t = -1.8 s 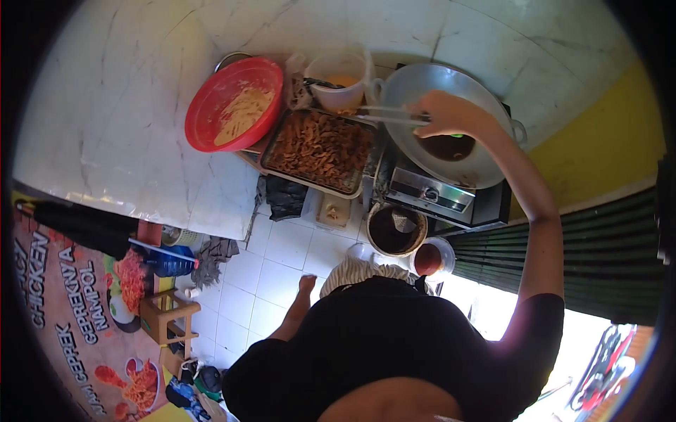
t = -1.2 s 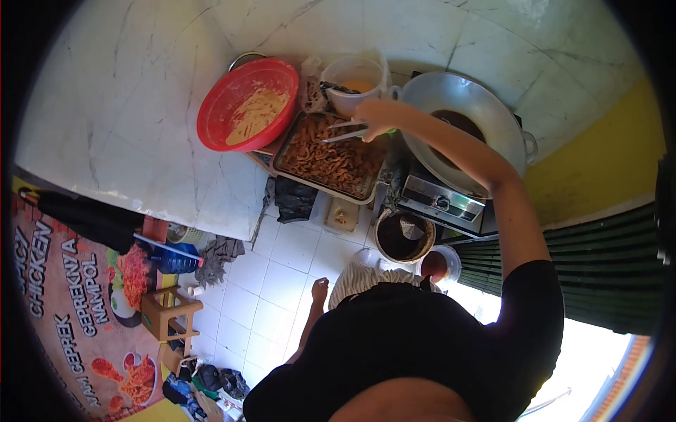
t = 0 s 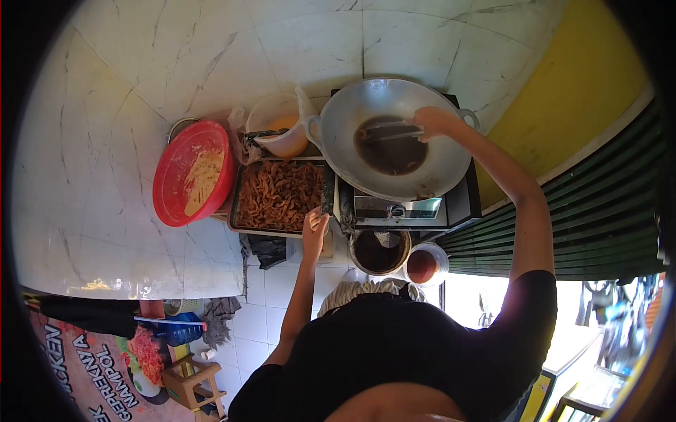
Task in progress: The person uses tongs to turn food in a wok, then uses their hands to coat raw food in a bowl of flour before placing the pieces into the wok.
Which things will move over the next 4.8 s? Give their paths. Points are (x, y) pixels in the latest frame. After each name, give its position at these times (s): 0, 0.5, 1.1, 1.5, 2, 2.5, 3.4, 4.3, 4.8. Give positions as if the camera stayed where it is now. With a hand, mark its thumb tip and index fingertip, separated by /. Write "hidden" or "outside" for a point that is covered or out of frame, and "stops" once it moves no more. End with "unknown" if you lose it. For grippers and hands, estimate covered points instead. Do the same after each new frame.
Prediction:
metal tongs with green handle: (397, 131) (400, 128) (418, 145) (334, 153) (278, 185) (406, 122) (435, 153) (415, 138) (411, 142)
small fried strip: (364, 134) (365, 127) (373, 144) (295, 159) hidden hidden hidden hidden hidden
left hand: (327, 216)/(319, 208) (326, 216)/(320, 208) (319, 221)/(313, 215) (310, 294)/(314, 296) (312, 319)/(313, 318) (300, 251)/(300, 248) (327, 217)/(320, 209) stops
right hand: (424, 140)/(407, 123) (423, 141)/(411, 126) (450, 163)/(436, 141) (367, 160)/(345, 141) (298, 185)/(284, 172) (424, 139)/(425, 111) (461, 164)/(450, 148) (431, 147)/(429, 126) (424, 154)/(430, 145)

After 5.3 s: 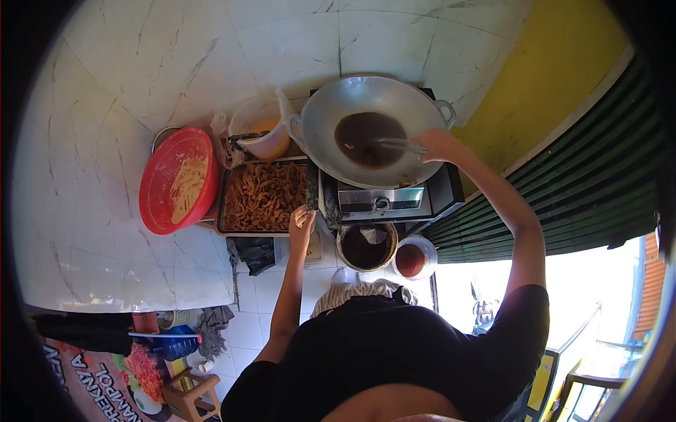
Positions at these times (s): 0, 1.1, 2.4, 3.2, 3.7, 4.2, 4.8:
metal tongs with green handle: (404, 146) (295, 142) (387, 152) (392, 142) (392, 132) (405, 146) (426, 155)
left hand: (313, 212)/(305, 205) (306, 320)/(309, 320) (313, 212)/(308, 205) stops
right hand: (425, 160)/(414, 144) (318, 150)/(302, 132) (394, 161)/(409, 158) (407, 157)/(420, 147) (404, 142)/(411, 129) (417, 156)/(419, 147) (446, 167)/(441, 153)

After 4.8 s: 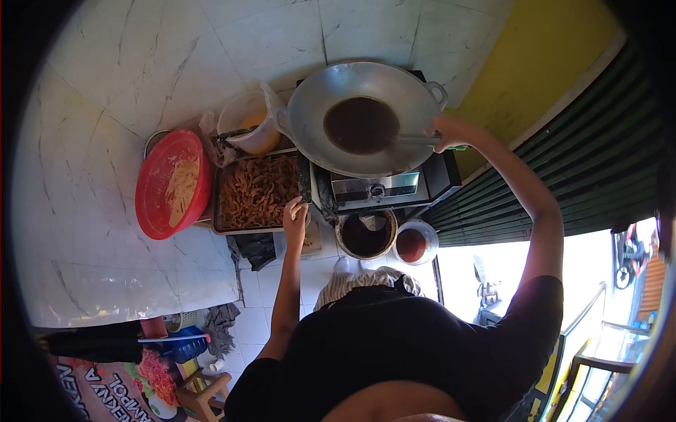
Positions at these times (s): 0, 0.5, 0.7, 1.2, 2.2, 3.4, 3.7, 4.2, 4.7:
metal tongs with green handle: (418, 139) (420, 134) (416, 133) (405, 120) (235, 179) (280, 186) stops
left hand: (305, 205)/(300, 198) (306, 206)/(298, 197) (305, 205)/(297, 196) (300, 211)/(293, 202) (277, 336)/(280, 339) (191, 207)/(185, 201) (168, 211)/(166, 204) (140, 207)/(140, 205) (143, 204)/(145, 201)
right hand: (440, 150)/(434, 137) (442, 147)/(432, 131) (440, 147)/(430, 130) (431, 133)/(416, 114) (239, 185)/(231, 170) (231, 194)/(238, 189) (182, 186)/(183, 180) (193, 187)/(192, 184) (158, 200)/(162, 200)

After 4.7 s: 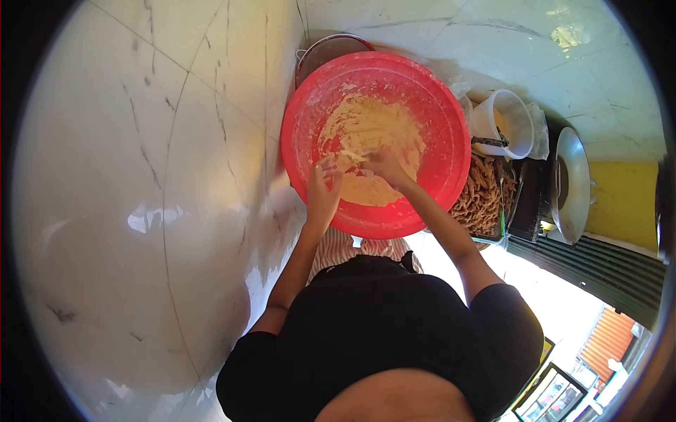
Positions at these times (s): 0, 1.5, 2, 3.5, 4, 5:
bunch of flour-coated strips: (354, 156) (397, 137) (485, 194) (589, 221) (573, 208) hidden
left hand: (341, 170)/(334, 162) (397, 151)/(392, 141) (458, 167)/(453, 158) (501, 204)/(497, 191) (386, 195)/(376, 185) (335, 177)/(335, 168)
right hand: (361, 167)/(358, 163) (405, 160)/(387, 160) (489, 208)/(484, 198) (577, 228)/(580, 220) (435, 208)/(429, 196) (350, 198)/(353, 194)

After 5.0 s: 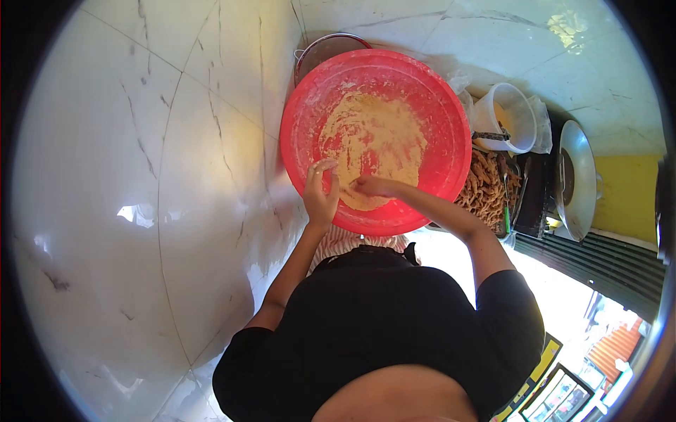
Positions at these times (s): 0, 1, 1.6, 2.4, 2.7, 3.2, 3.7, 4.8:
bunch of flour-coated strips: hidden (363, 163) (381, 136) (378, 147) (379, 153) (378, 149) (368, 149) (329, 139)
left hand: (334, 173)/(333, 164) (358, 162)/(355, 151) (381, 157)/(377, 155) (380, 165)/(376, 165) (382, 159)/(381, 167) (374, 148)/(377, 161) (355, 133)/(370, 138) (336, 142)/(323, 127)
right hand: (352, 195)/(355, 191) (374, 162)/(374, 163) (386, 133)/(380, 141) (384, 137)/(375, 142) (389, 142)/(375, 143) (381, 149)/(375, 147) (383, 147)/(369, 156) (371, 196)/(374, 192)

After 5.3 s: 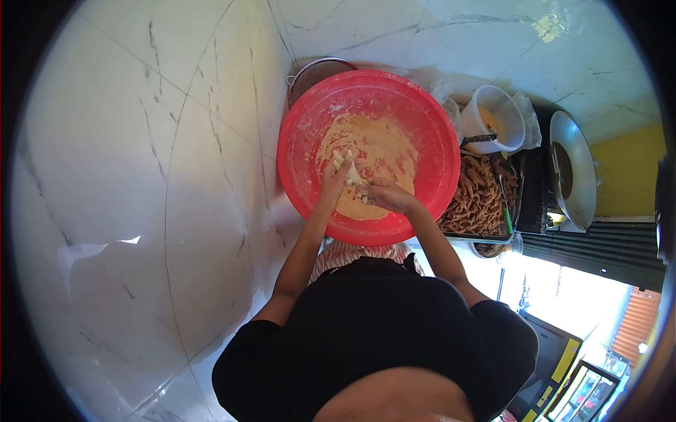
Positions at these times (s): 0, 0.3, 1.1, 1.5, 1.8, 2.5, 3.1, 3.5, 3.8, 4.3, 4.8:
bunch of flour-coated strips: (349, 169) (359, 158) (369, 165) (373, 163) (376, 175) (489, 191) (572, 191) (564, 188) stops
left hand: (352, 158)/(354, 155) (367, 157)/(366, 145) (371, 162)/(371, 152) (375, 171)/(374, 158) (369, 163)/(371, 158) (422, 191)/(417, 183) (476, 179)/(457, 162) (476, 179)/(460, 161) (475, 183)/(461, 167) (476, 184)/(469, 169) (473, 183)/(469, 170)
right hand: (364, 184)/(357, 187) (373, 177)/(364, 178) (385, 178)/(376, 180) (389, 180)/(379, 175) (396, 187)/(385, 188) (504, 212)/(496, 200) (579, 198)/(581, 192) (570, 195)/(570, 191) (548, 217)/(548, 208) (505, 217)/(510, 211) (515, 216)/(517, 220)

